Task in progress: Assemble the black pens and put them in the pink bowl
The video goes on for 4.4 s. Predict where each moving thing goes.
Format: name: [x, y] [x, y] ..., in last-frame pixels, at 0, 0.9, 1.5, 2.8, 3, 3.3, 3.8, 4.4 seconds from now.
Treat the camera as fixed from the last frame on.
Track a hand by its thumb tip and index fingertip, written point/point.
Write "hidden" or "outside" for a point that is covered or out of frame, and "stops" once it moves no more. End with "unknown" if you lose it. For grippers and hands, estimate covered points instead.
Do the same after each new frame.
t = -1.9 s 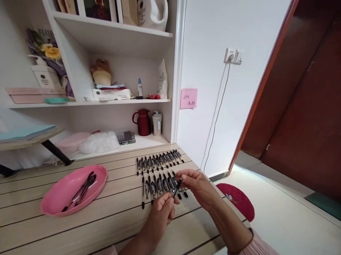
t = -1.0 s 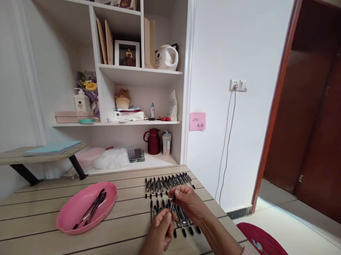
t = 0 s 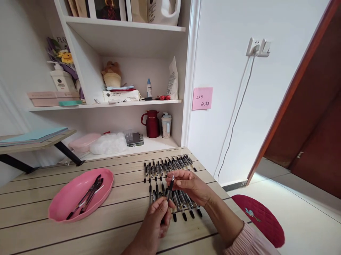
black pen: [170, 190] [171, 197] [170, 194] [92, 186] [91, 197] stops
clear pen cap with black clip: hidden [185, 166] [173, 181] hidden hidden hidden hidden hidden
left hand: [168, 200]/[174, 208] [170, 204]/[174, 211] [169, 204]/[173, 210] [102, 183]/[99, 181] [130, 191]/[131, 183] [147, 205]/[151, 199] [146, 205]/[150, 202] [146, 206]/[150, 203]
right hand: [177, 183]/[170, 176] [187, 166]/[185, 164] [172, 184]/[171, 180] [191, 178]/[193, 183] [195, 188]/[198, 194] [197, 195]/[200, 201] [197, 191]/[200, 196] [202, 213]/[204, 215]

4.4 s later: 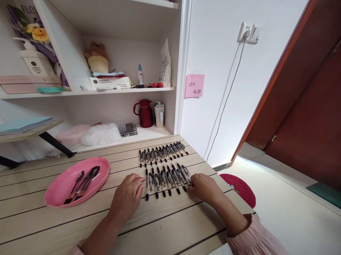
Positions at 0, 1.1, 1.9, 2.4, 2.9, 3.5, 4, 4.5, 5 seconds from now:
black pen: [184, 176] [163, 186] [167, 188] [167, 185] [165, 187] [164, 187] [164, 186] [161, 184] [162, 183]
clear pen cap with black clip: [186, 172] [186, 172] hidden hidden hidden hidden hidden [185, 171] [174, 159]
left hand: [143, 185]/[147, 183] [163, 195]/[164, 202] [163, 199]/[166, 206] [163, 198]/[166, 206] [163, 197]/[166, 204] [162, 196]/[165, 203] [162, 197]/[165, 205] [160, 193]/[163, 200] [160, 194]/[163, 201]
right hand: [193, 187]/[195, 189] [192, 178]/[188, 176] [173, 175]/[171, 168] [171, 173]/[170, 175] [168, 175]/[169, 175] [168, 174]/[167, 173] [168, 175]/[166, 173] [182, 166]/[182, 163] [173, 158]/[174, 158]

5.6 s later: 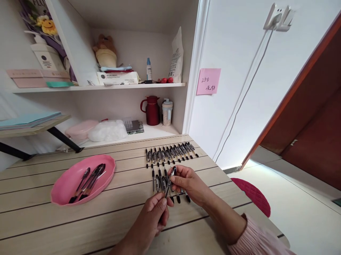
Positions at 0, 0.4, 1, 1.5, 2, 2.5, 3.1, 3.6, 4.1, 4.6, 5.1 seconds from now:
black pen: [168, 187] [168, 187] [168, 186] [123, 163] [97, 172] [92, 181] stops
black pen: [188, 184] [188, 184] [188, 184] [188, 184] [188, 184] [188, 184] [162, 195] [173, 188] [172, 184] [171, 183] [173, 186]
clear pen cap with black clip: [173, 174] [172, 175] [172, 177] [128, 156] hidden hidden hidden hidden hidden hidden hidden
left hand: [169, 198]/[171, 205] [168, 198]/[171, 200] [167, 199]/[173, 201] [117, 175]/[122, 171] [108, 171]/[106, 167] [156, 191]/[160, 187] [165, 186]/[167, 191] [175, 197]/[176, 204] stops
right hand: [171, 177]/[170, 174] [170, 180]/[168, 178] [168, 181]/[167, 180] [185, 169]/[180, 167] [186, 163]/[185, 163] [197, 192]/[200, 196] [193, 190]/[195, 190] [194, 179]/[192, 174] [179, 167]/[179, 167] [178, 172]/[173, 171] [178, 174]/[175, 172]

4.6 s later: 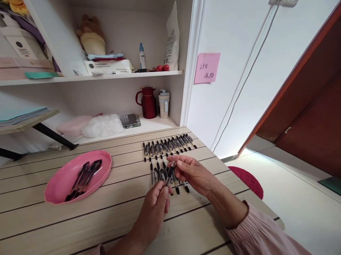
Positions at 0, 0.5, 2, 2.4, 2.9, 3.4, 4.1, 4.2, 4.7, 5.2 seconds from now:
black pen: [169, 176] [171, 178] [171, 178] [170, 178] [168, 177] [171, 176] [171, 176] [170, 176] [166, 170] [87, 169]
clear pen cap with black clip: hidden hidden hidden hidden [188, 170] [182, 158] [174, 168] [174, 168] [168, 164] [91, 164]
left hand: [169, 188]/[172, 194] [171, 189]/[174, 195] [171, 189]/[174, 193] [171, 188]/[174, 194] [169, 187]/[172, 192] [169, 188]/[171, 197] [169, 188]/[170, 196] [168, 188]/[170, 197] [162, 182]/[165, 186] [88, 175]/[89, 178]
right hand: [176, 164]/[171, 163] [176, 166]/[173, 165] [175, 170]/[177, 170] [176, 169]/[177, 168] [189, 166]/[189, 162] [186, 153]/[186, 153] [172, 168]/[170, 168] [171, 169]/[170, 169] [176, 165]/[172, 161] [182, 158]/[178, 158]

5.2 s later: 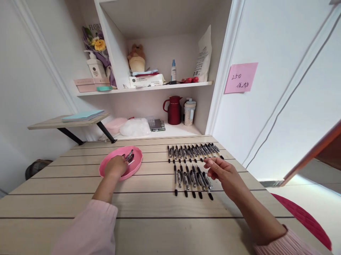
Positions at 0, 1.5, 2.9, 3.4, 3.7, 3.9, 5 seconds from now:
black pen: [205, 183] [177, 185] [183, 167] [186, 167] [187, 168] [188, 168] [186, 158]
left hand: [128, 162]/[127, 165] [180, 178]/[183, 182] [184, 169]/[186, 175] [185, 171]/[187, 178] [186, 171]/[187, 178] [187, 171]/[191, 177] [188, 165]/[191, 167]
right hand: [209, 161]/[205, 162] [218, 184]/[214, 185] [197, 152]/[196, 149] [196, 154]/[195, 149] [195, 158]/[193, 151] [195, 156]/[192, 153] [191, 147]/[190, 149]

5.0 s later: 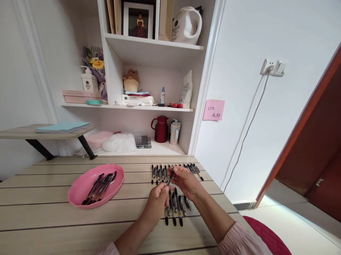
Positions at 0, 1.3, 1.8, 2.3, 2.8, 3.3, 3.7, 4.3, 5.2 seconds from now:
black pen: [169, 179] [174, 179] [172, 179] [174, 182] [173, 180] [162, 176] [108, 175] [101, 185] [101, 185]
black pen: [178, 205] [178, 205] [178, 205] [178, 205] [178, 205] [178, 205] [178, 205] [178, 205] [166, 200]
clear pen cap with black clip: [187, 203] [187, 203] [190, 197] [184, 167] [175, 174] [165, 172] [111, 169] hidden hidden
left hand: [170, 187]/[173, 190] [172, 188]/[174, 190] [169, 189]/[171, 190] [171, 192]/[174, 196] [170, 191]/[174, 194] [155, 182]/[158, 182] [107, 178]/[105, 183] [161, 196]/[165, 195] [171, 198]/[172, 196]
right hand: [174, 168]/[172, 171] [177, 170]/[177, 173] [192, 197]/[186, 189] [187, 164]/[187, 161] [174, 175]/[173, 173] [181, 168]/[176, 170] [179, 170]/[177, 176] [183, 202]/[189, 211] [176, 222]/[178, 231]

